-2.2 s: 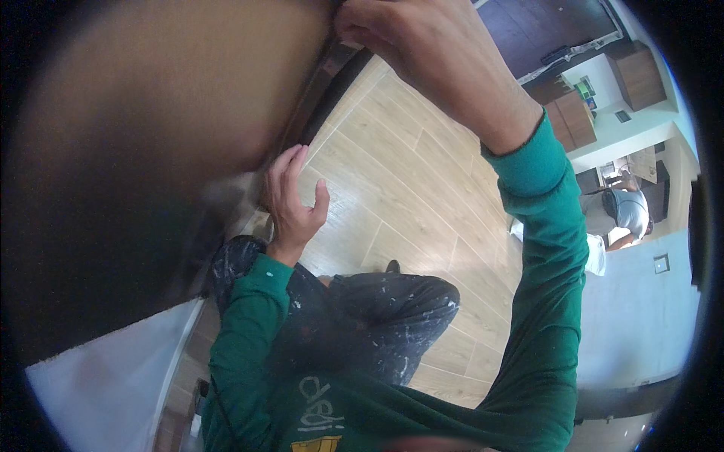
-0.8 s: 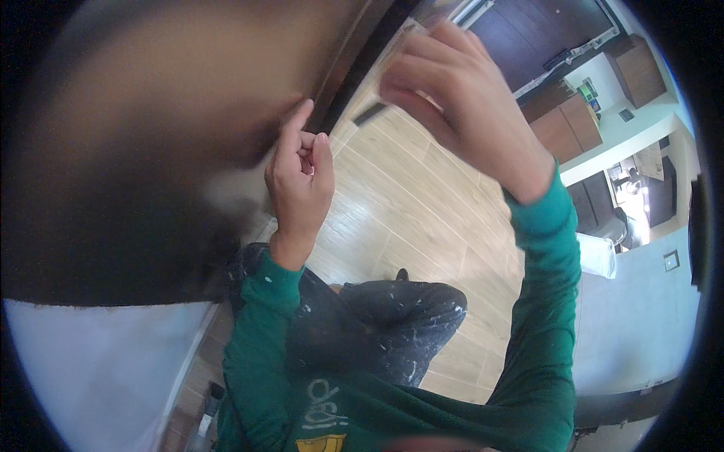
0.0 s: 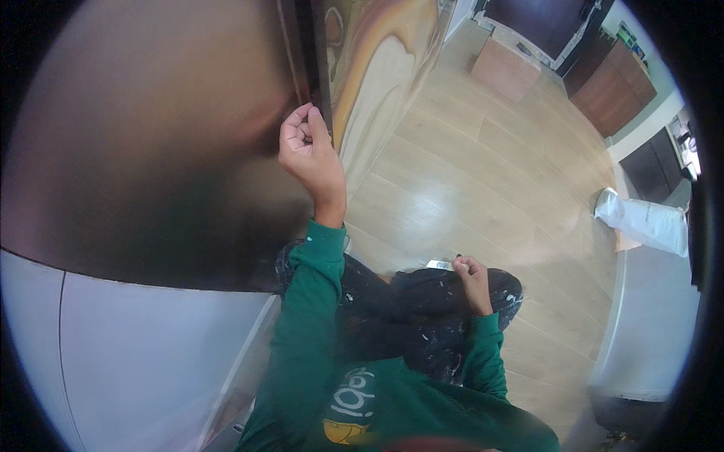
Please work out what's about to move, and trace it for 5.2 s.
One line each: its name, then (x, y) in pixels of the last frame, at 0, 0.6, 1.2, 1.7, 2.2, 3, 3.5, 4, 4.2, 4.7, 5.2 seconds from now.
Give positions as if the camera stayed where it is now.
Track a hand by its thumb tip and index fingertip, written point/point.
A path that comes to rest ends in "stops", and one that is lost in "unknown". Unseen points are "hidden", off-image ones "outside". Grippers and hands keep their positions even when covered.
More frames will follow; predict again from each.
small putty knife: (445, 266) (462, 255) (463, 256) (462, 259) (459, 258) (457, 257) (479, 255) (524, 326) (487, 335) (479, 341) (479, 341)
left hand: (314, 112)/(311, 108) (320, 115)/(311, 109) (312, 107)/(313, 105) (314, 108)/(314, 107) (317, 117)/(305, 106) (318, 109)/(318, 111) (330, 119)/(325, 111) (348, 205)/(345, 197) (347, 219)/(344, 209) (341, 221)/(337, 213) (343, 222)/(335, 213)
right hand: (456, 263)/(453, 263) (474, 254)/(469, 256) (472, 254)/(467, 256) (468, 256)/(464, 256) (470, 255)/(466, 258) (470, 255)/(466, 256) (490, 253)/(483, 254) (516, 332)/(515, 326) (480, 336)/(481, 332) (452, 414)/(460, 415) (450, 413)/(449, 412)

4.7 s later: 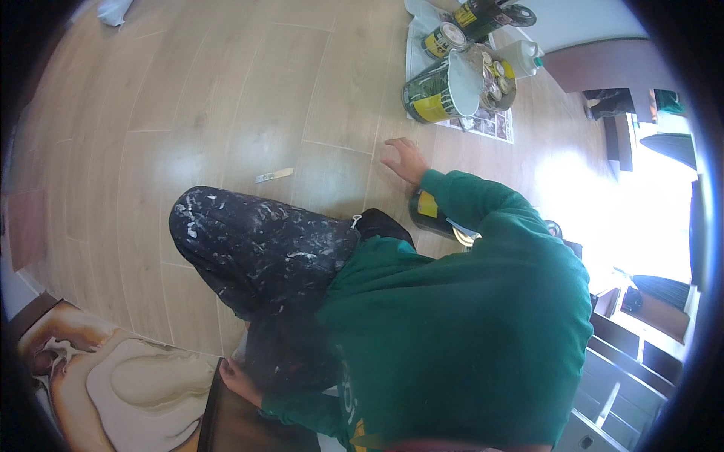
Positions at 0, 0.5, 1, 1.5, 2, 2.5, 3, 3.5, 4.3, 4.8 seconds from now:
dark rectangular metal scraper blade: (462, 229) (462, 229) (462, 229) (479, 219) (449, 201) (401, 175) (205, 426) (213, 431) stops
left hand: (227, 359)/(223, 360) (226, 359)/(224, 361) (223, 350)/(218, 351) (228, 350)/(223, 351) (228, 349)/(223, 351) (219, 355)/(211, 353) (203, 437)/(195, 432) (218, 436)/(200, 429) (222, 441)/(210, 440) (222, 442)/(210, 440)
right hand: (383, 158)/(385, 144) (382, 173)/(382, 166) (484, 222)/(477, 172) (483, 221)/(479, 195) (482, 205)/(475, 195) (413, 139)/(419, 131) (208, 433)/(200, 430) outside/(203, 445) outside/(200, 446) outside/(199, 446)

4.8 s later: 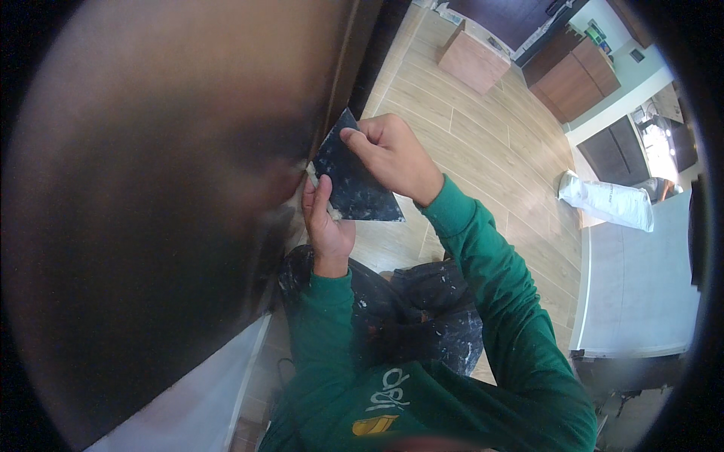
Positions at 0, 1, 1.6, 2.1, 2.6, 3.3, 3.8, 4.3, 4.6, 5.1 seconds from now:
dark rectangular metal scraper blade: (352, 175) (354, 169) (358, 165) (355, 176) (351, 178) (345, 181) (341, 182) stops

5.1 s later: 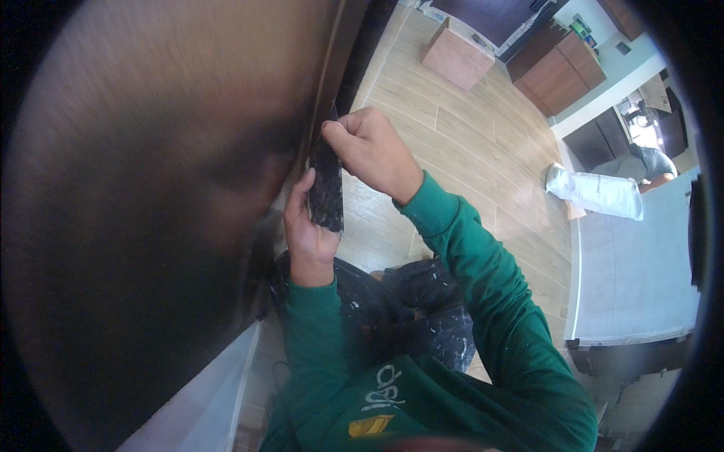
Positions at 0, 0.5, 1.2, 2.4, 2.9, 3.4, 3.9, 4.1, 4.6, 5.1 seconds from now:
dark rectangular metal scraper blade: (326, 181) (324, 181) (324, 182) (325, 177) (365, 193) (490, 270) stops
left hand: (303, 170)/(315, 166) (303, 171)/(316, 162) (306, 161)/(317, 155) (304, 164)/(314, 155) (305, 172)/(328, 160) (373, 146)/(332, 107) (367, 144)/(334, 105) (355, 150)/(322, 114) (346, 138)/(322, 111) (331, 120)/(326, 112)
right hand: (326, 128)/(338, 148) (324, 130)/(335, 150) (326, 128)/(335, 145) (323, 120)/(340, 145) (379, 159)/(400, 183) (512, 246)/(512, 263) (509, 243)/(507, 263) stops

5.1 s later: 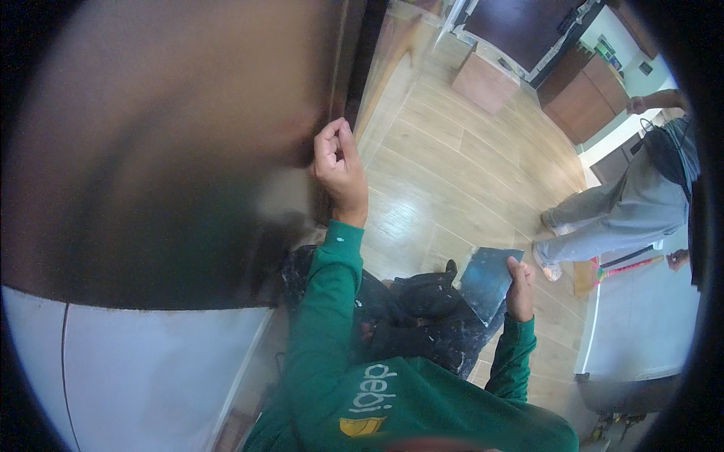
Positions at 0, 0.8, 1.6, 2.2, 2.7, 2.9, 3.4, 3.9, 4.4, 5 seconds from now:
dark rectangular metal scraper blade: (489, 281) (383, 174) (328, 76) (301, 86) (301, 87) (303, 95) (306, 117) (307, 115) (310, 119) (507, 173)
left hand: (345, 129)/(341, 122) (381, 183)/(376, 177) (351, 198)/(341, 182) (323, 110)/(319, 102) (320, 105)/(329, 107) (321, 113)/(334, 116) (323, 129)/(336, 134) (323, 130)/(338, 134) (324, 134)/(338, 143) (362, 145)/(342, 122)
right hand: (511, 257)/(508, 274) (464, 148)/(455, 93) (351, 51)/(324, 38) (331, 48)/(313, 37) (342, 58)/(322, 45) (342, 64)/(319, 50) (343, 82)/(319, 71) (346, 87)/(330, 75) (344, 85)/(325, 76) (497, 182)/(497, 175)

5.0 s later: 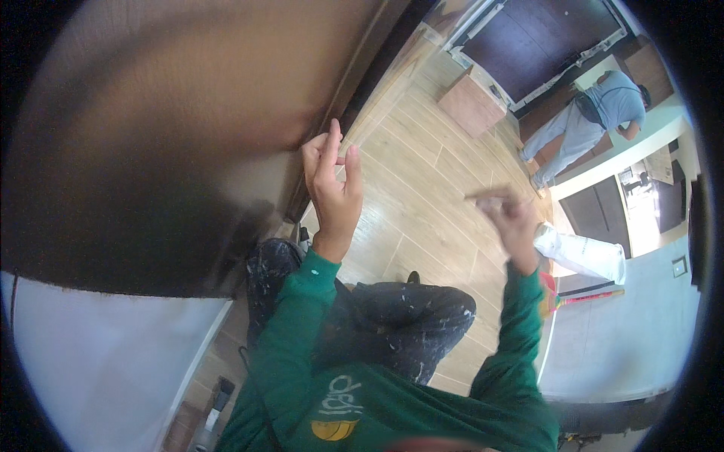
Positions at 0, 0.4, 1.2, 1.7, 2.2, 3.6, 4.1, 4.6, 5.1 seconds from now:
dark rectangular metal scraper blade: (489, 197) (451, 277) stops
left hand: (355, 147)/(339, 121) (346, 122)/(338, 109) (366, 140)/(336, 110) (360, 148)/(337, 115) (344, 133)/(340, 116) (344, 140)/(339, 135) (342, 118)/(341, 112) (340, 112)/(338, 107) (338, 124)/(334, 111)
right hand: (477, 203)/(478, 197) (448, 287)/(451, 284) stops

